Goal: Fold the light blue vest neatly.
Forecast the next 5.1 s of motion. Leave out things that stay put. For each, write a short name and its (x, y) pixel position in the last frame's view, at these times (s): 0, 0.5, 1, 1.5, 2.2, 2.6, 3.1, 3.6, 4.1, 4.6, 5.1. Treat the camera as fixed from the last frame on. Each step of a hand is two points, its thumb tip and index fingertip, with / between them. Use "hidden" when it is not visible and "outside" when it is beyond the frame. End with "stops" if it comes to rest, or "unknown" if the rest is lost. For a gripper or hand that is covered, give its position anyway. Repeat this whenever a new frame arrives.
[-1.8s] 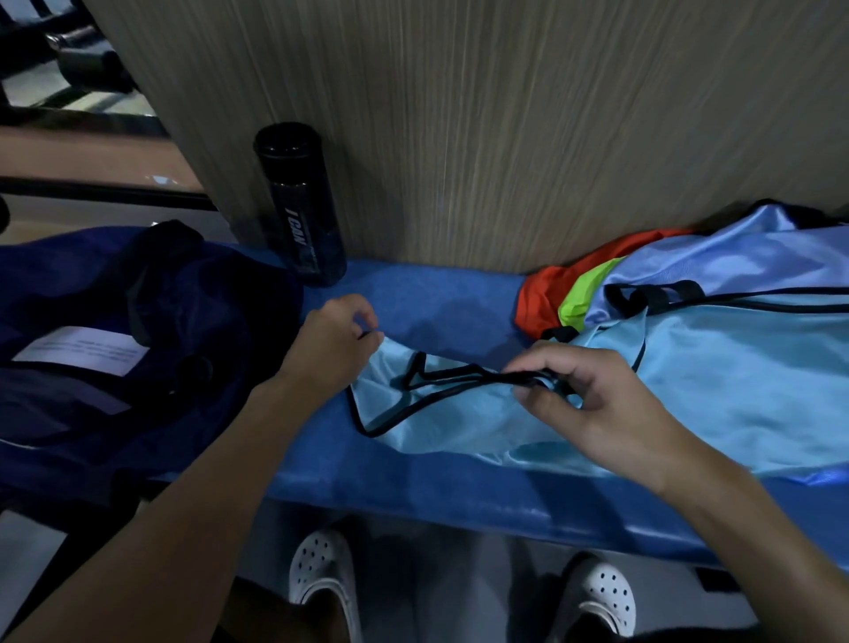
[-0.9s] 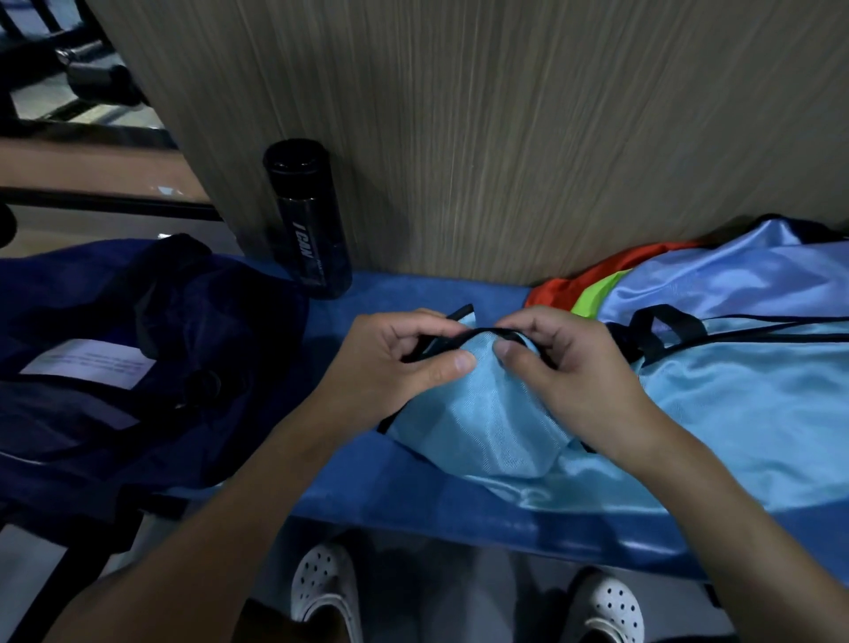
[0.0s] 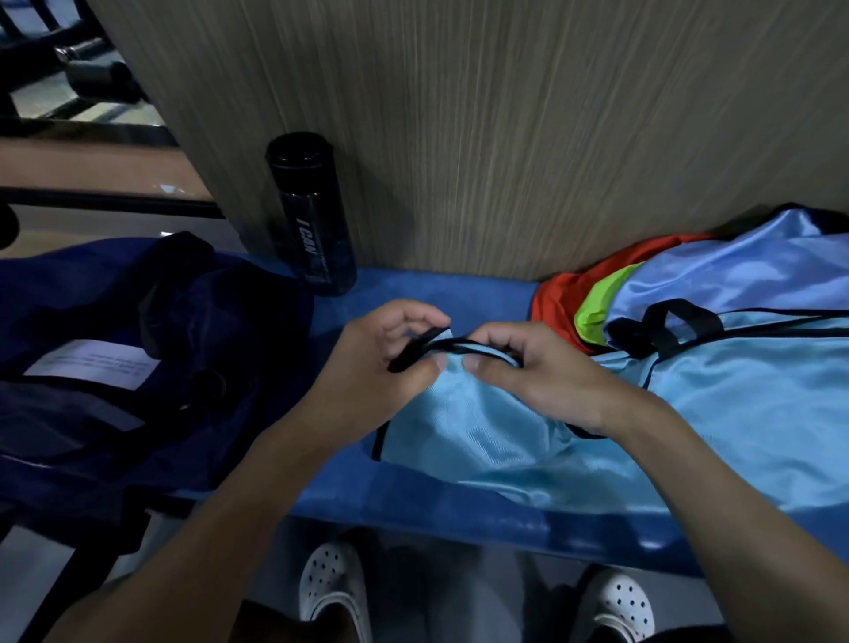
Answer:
light blue vest: (703, 404) (698, 404) (622, 459) (609, 467) (622, 482) (672, 437) (646, 447) (643, 448) (652, 460) stops
left hand: (444, 360)/(450, 327) (439, 362)/(456, 342) (377, 344)/(411, 317) (369, 342)/(374, 320) (449, 412)/(463, 367) (432, 397)/(437, 347) (380, 368)/(377, 351) (429, 380)/(434, 347) (443, 414)/(442, 362) (558, 408)/(550, 367) (820, 392)/(814, 351)
right hand: (461, 358)/(458, 367) (470, 379)/(487, 373) (482, 362)/(468, 355) (490, 400)/(486, 315) (564, 362)/(556, 336) (496, 441)/(504, 402) (453, 471)/(449, 416) (489, 441)/(490, 409) (526, 440)/(531, 421) (635, 412)/(628, 390) outside

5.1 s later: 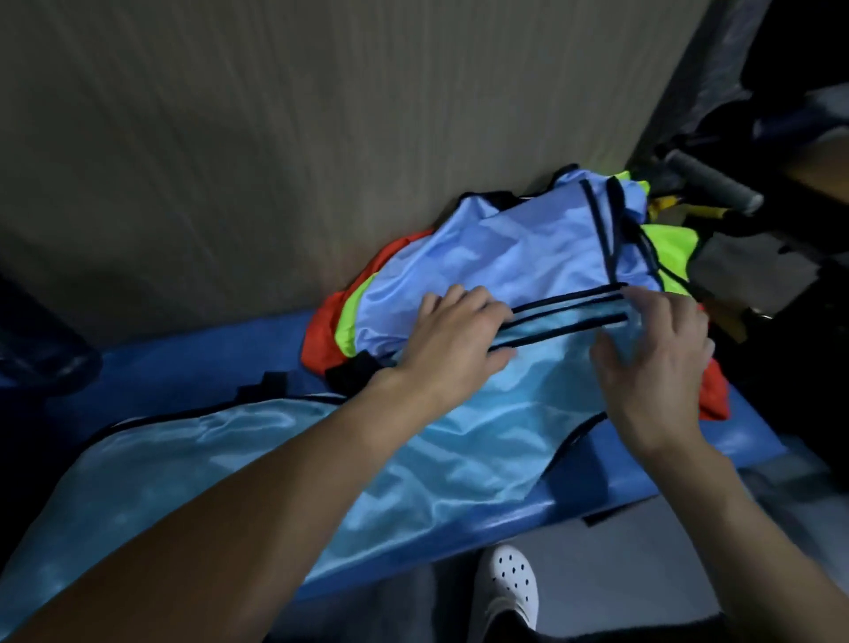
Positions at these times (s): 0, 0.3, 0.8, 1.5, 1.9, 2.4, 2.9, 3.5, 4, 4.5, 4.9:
light blue vest: (418, 464) (442, 450) (450, 459) (460, 444) (442, 457) (344, 495) (320, 509) (348, 501) (351, 498) (333, 505) (255, 510)
left hand: (518, 348)/(511, 314) (524, 308)/(513, 313) (605, 323)/(606, 294) (612, 304)/(643, 264) (588, 293)/(596, 298) (449, 340)/(460, 340) (413, 361)/(426, 334) (472, 344)/(475, 315) (474, 371)/(481, 330) (454, 379)/(462, 332) (165, 463)/(176, 457)
right hand: (603, 334)/(624, 296) (621, 324)/(626, 335) (615, 351)/(629, 346) (646, 353)/(651, 363) (629, 359)/(640, 367) (505, 434)/(501, 420) (496, 426)/(524, 419) (506, 466)/(534, 466) (516, 445)/(524, 451) (470, 463)/(479, 410) (281, 447)/(295, 433)

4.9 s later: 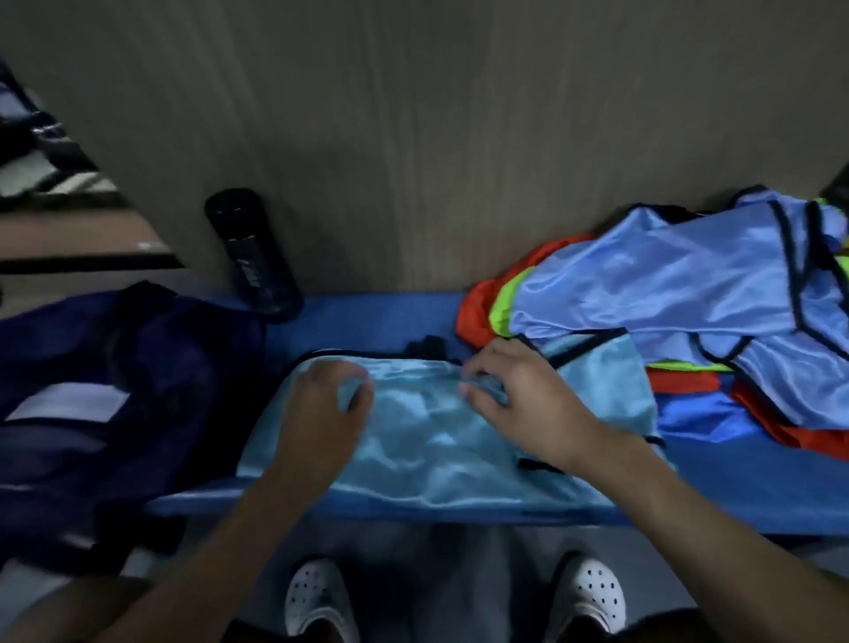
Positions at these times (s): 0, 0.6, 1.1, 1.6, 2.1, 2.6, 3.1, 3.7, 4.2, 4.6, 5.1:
light blue vest: (431, 431) (399, 446) (400, 442) (475, 433) (508, 431) (488, 433) (482, 436) (488, 436) (527, 432) (543, 419) (529, 431)
left hand: (369, 381)/(368, 381) (254, 451)/(251, 460) (252, 440)/(235, 453) (390, 457)/(372, 412) (454, 475)/(452, 431) (383, 452)/(359, 447) (370, 476)/(356, 447) (424, 491)/(418, 426) (510, 434)/(515, 384) (532, 438)/(547, 385) (586, 363)/(635, 355)
right hand: (460, 386)/(463, 381) (301, 371)/(313, 350) (311, 353)/(309, 348) (438, 344)/(427, 341) (475, 400)/(473, 382) (405, 359)/(391, 334) (408, 344)/(409, 351) (408, 378)/(411, 336) (584, 391)/(590, 372) (615, 446)/(643, 429) (615, 441)/(634, 461)

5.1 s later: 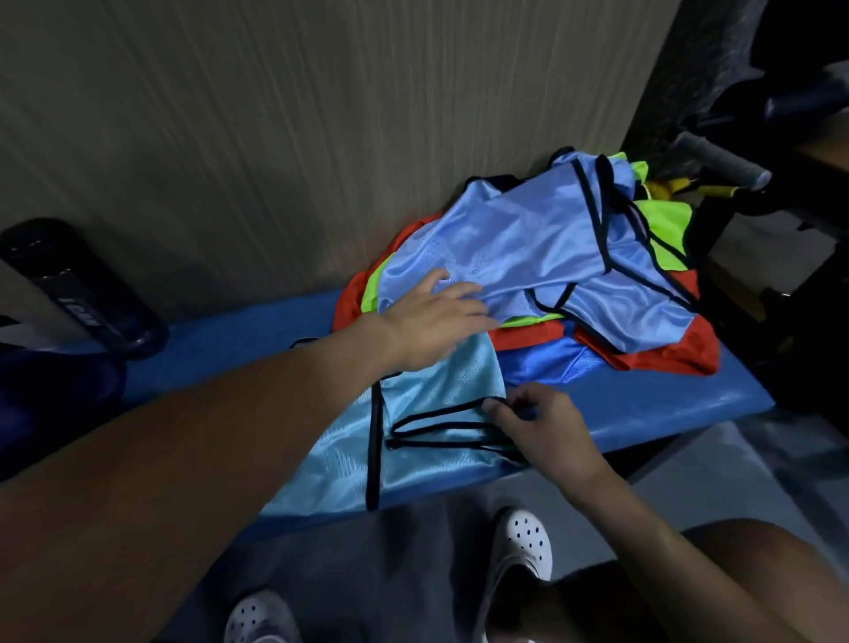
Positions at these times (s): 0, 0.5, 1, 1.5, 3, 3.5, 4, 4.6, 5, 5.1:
light blue vest: (405, 411) (349, 420) (313, 407) (306, 441) (296, 443) (290, 444) (282, 448) (302, 448) stops
left hand: (452, 335)/(494, 318) (381, 330)/(395, 329) (226, 375)/(263, 358) (315, 381)/(305, 337) (288, 477)/(299, 411) (287, 502)/(305, 432) (274, 461)/(266, 387) (266, 429)/(269, 373) (275, 453)/(267, 385) (275, 457)/(267, 385)
right hand: (483, 402)/(502, 416) (415, 412)/(424, 393) (246, 496)/(224, 466) (333, 455)/(374, 402) (357, 431)/(365, 416) (313, 494)/(323, 462) (306, 492)/(334, 500) (361, 374)/(366, 378) (383, 378)/(384, 393) (385, 383)/(387, 391)

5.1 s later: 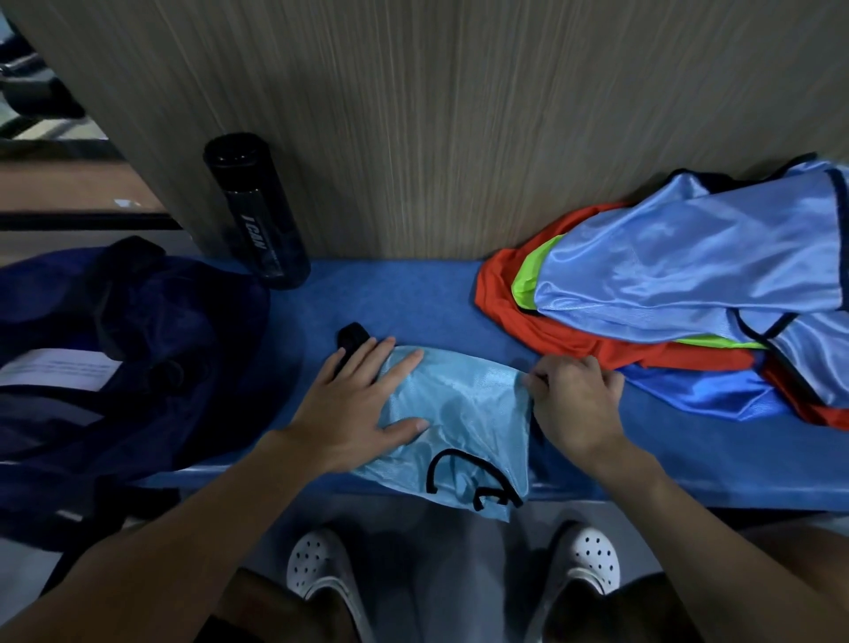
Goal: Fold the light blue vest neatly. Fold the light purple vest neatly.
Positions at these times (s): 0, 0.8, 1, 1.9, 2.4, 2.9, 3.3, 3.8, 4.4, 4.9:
light blue vest: (448, 418) (417, 391) (395, 338) (386, 282) stops
light purple vest: (716, 262) (716, 262) (716, 262) (716, 262) (716, 262) (665, 281) (668, 265) (650, 288) (512, 419) (533, 437)
left hand: (422, 419)/(415, 345) (405, 407)/(399, 333) (392, 349)/(380, 292) (379, 295)/(370, 259) (477, 252)/(479, 238) (568, 261)/(565, 262) (626, 145)/(634, 153) outside (572, 94)/(537, 147) outside
right hand: (533, 372)/(531, 380) (428, 417)/(445, 354) (413, 356)/(426, 306) (395, 304)/(410, 263) (517, 279)/(520, 267) (742, 309)/(747, 287) outside outside outside outside

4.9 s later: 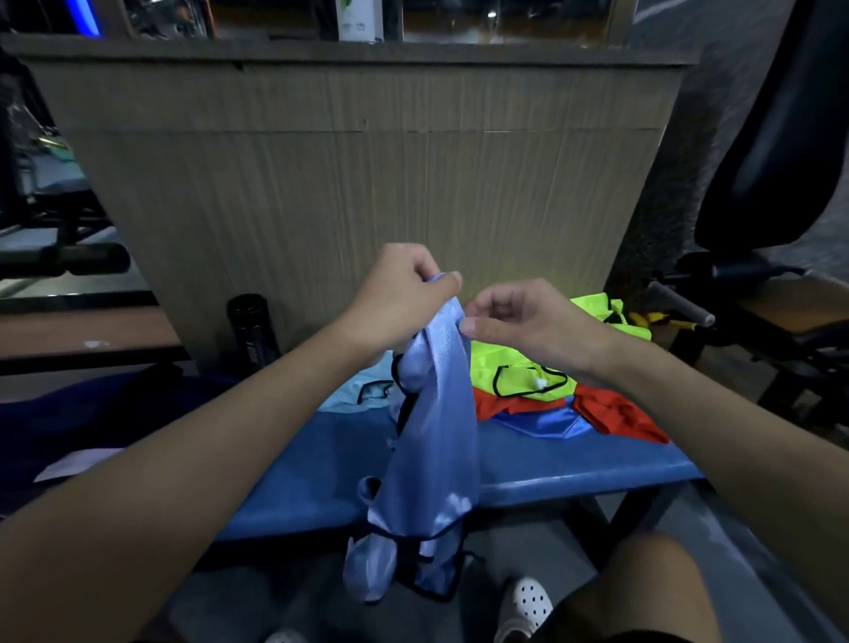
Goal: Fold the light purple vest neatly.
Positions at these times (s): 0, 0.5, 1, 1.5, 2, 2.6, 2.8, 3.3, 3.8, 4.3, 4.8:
light purple vest: (431, 444) (490, 443) (496, 428) (472, 421) (470, 428) (440, 449) (468, 449) (440, 436) (456, 459) (504, 435) (460, 440)
left hand: (454, 275)/(435, 292) (463, 335)/(464, 330) (493, 311)/(487, 320) (500, 276)/(471, 278) (448, 267)/(455, 274) (460, 307)/(448, 273) (466, 330)/(453, 322) (441, 247)/(445, 260) (463, 349)/(457, 321) (493, 340)/(487, 322) (466, 263)/(464, 272)
right hand: (462, 330)/(463, 330) (519, 273)/(521, 277) (560, 267)/(558, 269) (499, 294)/(504, 302) (473, 278)/(478, 266) (471, 273)/(490, 289) (471, 255)/(491, 275) (462, 375)/(479, 370) (490, 276)/(491, 281) (502, 256)/(501, 260) (470, 286)/(492, 268)

